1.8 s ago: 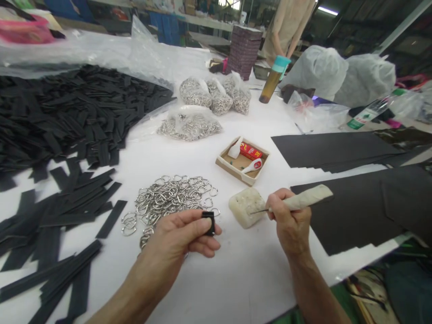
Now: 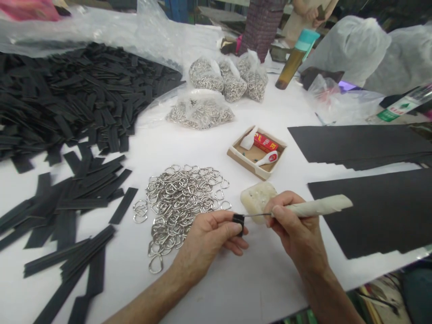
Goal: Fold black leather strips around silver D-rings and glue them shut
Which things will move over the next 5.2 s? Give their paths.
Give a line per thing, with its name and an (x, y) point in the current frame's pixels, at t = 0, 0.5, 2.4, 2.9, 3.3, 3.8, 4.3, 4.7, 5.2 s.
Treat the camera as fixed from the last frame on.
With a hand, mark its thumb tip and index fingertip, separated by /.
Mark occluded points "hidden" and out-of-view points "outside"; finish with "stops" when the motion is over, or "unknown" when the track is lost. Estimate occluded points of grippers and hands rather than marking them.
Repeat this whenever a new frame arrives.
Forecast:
awl with white wrapped handle: (305, 209) (301, 211) hidden hidden hidden (225, 269) (219, 268) (222, 252) (201, 259)
black leather strip: (57, 295) (57, 295) (57, 295) outside outside (140, 261) (176, 229) (186, 243) (188, 242)
silver D-ring: hidden hidden hidden hidden hidden hidden (201, 244) (203, 221) hidden
left hand: (244, 226)/(250, 231) (245, 228)/(251, 234) (56, 256)/(71, 254) outside outside (158, 245)/(160, 256) (187, 226)/(191, 223) (192, 240)/(203, 235) (191, 241)/(202, 248)

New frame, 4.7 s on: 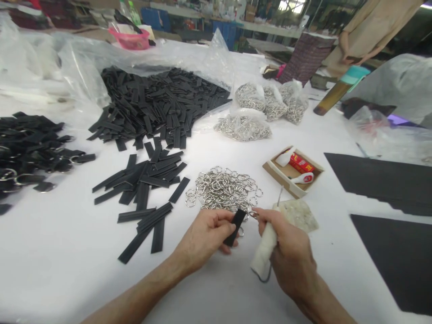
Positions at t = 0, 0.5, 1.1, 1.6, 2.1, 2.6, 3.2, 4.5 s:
awl with white wrapped handle: (268, 241) (251, 240) (254, 244) (258, 252) (255, 251) (264, 236) (262, 232) (264, 231)
black leather strip: (235, 227) (234, 227) (236, 222) (229, 219) (228, 223) (236, 218) (236, 215) (239, 220)
silver D-ring: (251, 212) hidden hidden (230, 208) (231, 217) (240, 221) hidden (243, 231)
left hand: (238, 226)/(246, 226) (235, 228)/(243, 237) (232, 226)/(245, 205) (232, 217)/(232, 203) (231, 213)/(230, 216) (239, 217)/(244, 218) (242, 220)/(239, 224) (244, 226)/(249, 223)
right hand: (267, 227)/(256, 216) (254, 228)/(242, 224) (251, 230)/(241, 232) (249, 236)/(240, 245) (243, 239)/(234, 253) (246, 224)/(250, 222) (244, 223)/(250, 219) (246, 218)/(252, 218)

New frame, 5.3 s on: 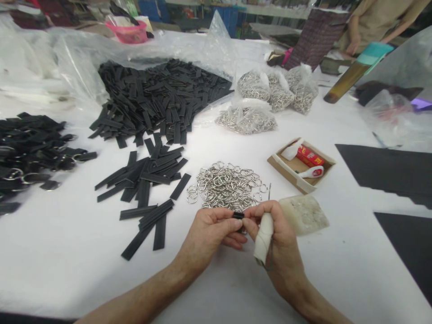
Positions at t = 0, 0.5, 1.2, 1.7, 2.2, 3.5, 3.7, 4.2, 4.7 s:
awl with white wrapped handle: (266, 230) (266, 231) (285, 235) (377, 253) outside (381, 252) (380, 252) (357, 238) (392, 249)
black leather strip: (238, 217) (238, 217) (236, 220) (238, 221) (280, 230) (286, 229) (286, 230) (288, 236) (283, 235)
silver D-ring: (243, 230) (243, 231) (244, 228) (247, 228) (290, 240) hidden hidden hidden hidden
left hand: (245, 221)/(242, 225) (245, 221)/(245, 228) (243, 218)/(243, 224) (248, 218)/(244, 225) (290, 231)/(285, 238) (294, 234)/(294, 237) (294, 234)/(294, 239) (297, 240)/(297, 250) (290, 237)/(292, 247)
right hand: (247, 217)/(252, 217) (247, 218)/(255, 220) (258, 219)/(266, 219) (376, 253)/(326, 221) (366, 221)/(369, 246) (330, 227)/(332, 247) (328, 227)/(330, 246) (319, 223)/(321, 241) (340, 223)/(339, 233)

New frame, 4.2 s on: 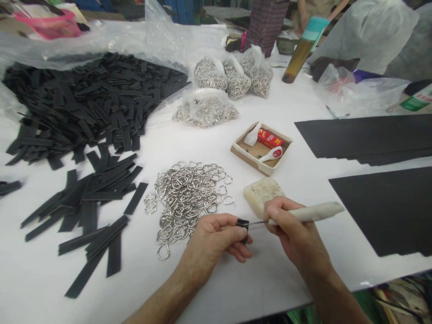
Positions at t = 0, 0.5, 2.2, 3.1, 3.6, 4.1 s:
awl with white wrapped handle: (300, 215) (324, 220) (236, 249) (219, 264) (200, 264) (194, 267)
black leather strip: (107, 234) (107, 234) (105, 246) (110, 223) (178, 209) (181, 214)
left hand: (250, 231)/(252, 240) (245, 229)/(247, 239) (70, 250)/(76, 248) (100, 228)/(112, 230) (173, 209)/(177, 212) (176, 216)/(180, 218)
right hand: (268, 209)/(273, 226) (284, 205)/(285, 214) (218, 245)/(214, 232) (210, 252)/(203, 253) (192, 251)/(189, 259) (188, 257)/(183, 266)

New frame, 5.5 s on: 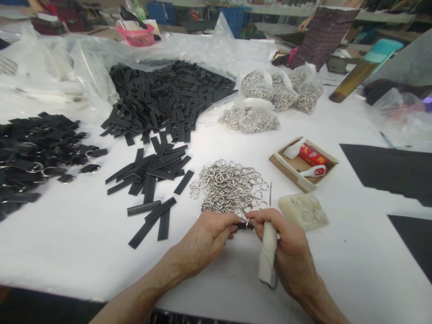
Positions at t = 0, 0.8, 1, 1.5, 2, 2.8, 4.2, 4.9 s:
awl with white wrapped handle: (269, 241) (250, 246) (253, 246) (266, 253) (271, 236) (272, 235) (270, 235) (280, 238)
black leather strip: (242, 225) (233, 213) (235, 217) (237, 218) (245, 217) (246, 220) (245, 220) (242, 222)
silver D-ring: (246, 221) (233, 210) (236, 213) (240, 222) hidden hidden hidden hidden
left hand: (233, 226)/(249, 232) (238, 213)/(241, 208) (240, 216)/(245, 211) (243, 216)/(243, 226) (250, 224)/(255, 225) (248, 221)/(254, 228) (250, 223)/(255, 230) (247, 221)/(249, 225)
right hand: (259, 224)/(250, 221) (244, 236)/(235, 244) (246, 232)/(238, 241) (249, 233)/(253, 236) (252, 222)/(258, 224) (254, 221)/(258, 221) (253, 222)/(262, 223) (256, 221)/(264, 223)

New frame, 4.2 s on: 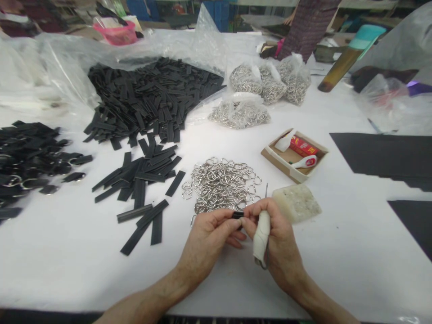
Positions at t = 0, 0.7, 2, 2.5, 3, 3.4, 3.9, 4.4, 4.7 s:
awl with white wrapped handle: (263, 230) (271, 232) (300, 222) (290, 211) (322, 230) (309, 233) (334, 223) (398, 224) (369, 218)
black leather strip: (238, 217) (234, 220) (237, 223) (238, 231) (235, 228) (231, 223) (234, 220) (235, 218) (239, 218)
silver D-ring: hidden hidden hidden hidden hidden (237, 223) (240, 219) (243, 215) (245, 215)
left hand: (243, 220)/(247, 226) (239, 218)/(241, 222) (240, 225)/(246, 230) (242, 232)/(244, 243) (238, 229)/(241, 240) (236, 221)/(238, 228) (238, 222)/(242, 225) (240, 219)/(242, 223) (244, 219)/(246, 224)
right hand: (245, 218)/(255, 219) (247, 217)/(256, 219) (270, 210)/(272, 226) (265, 203)/(270, 222) (286, 218)/(286, 231) (273, 226)/(278, 219) (295, 210)/(296, 218) (338, 198)/(344, 221) (325, 199)/(333, 218)

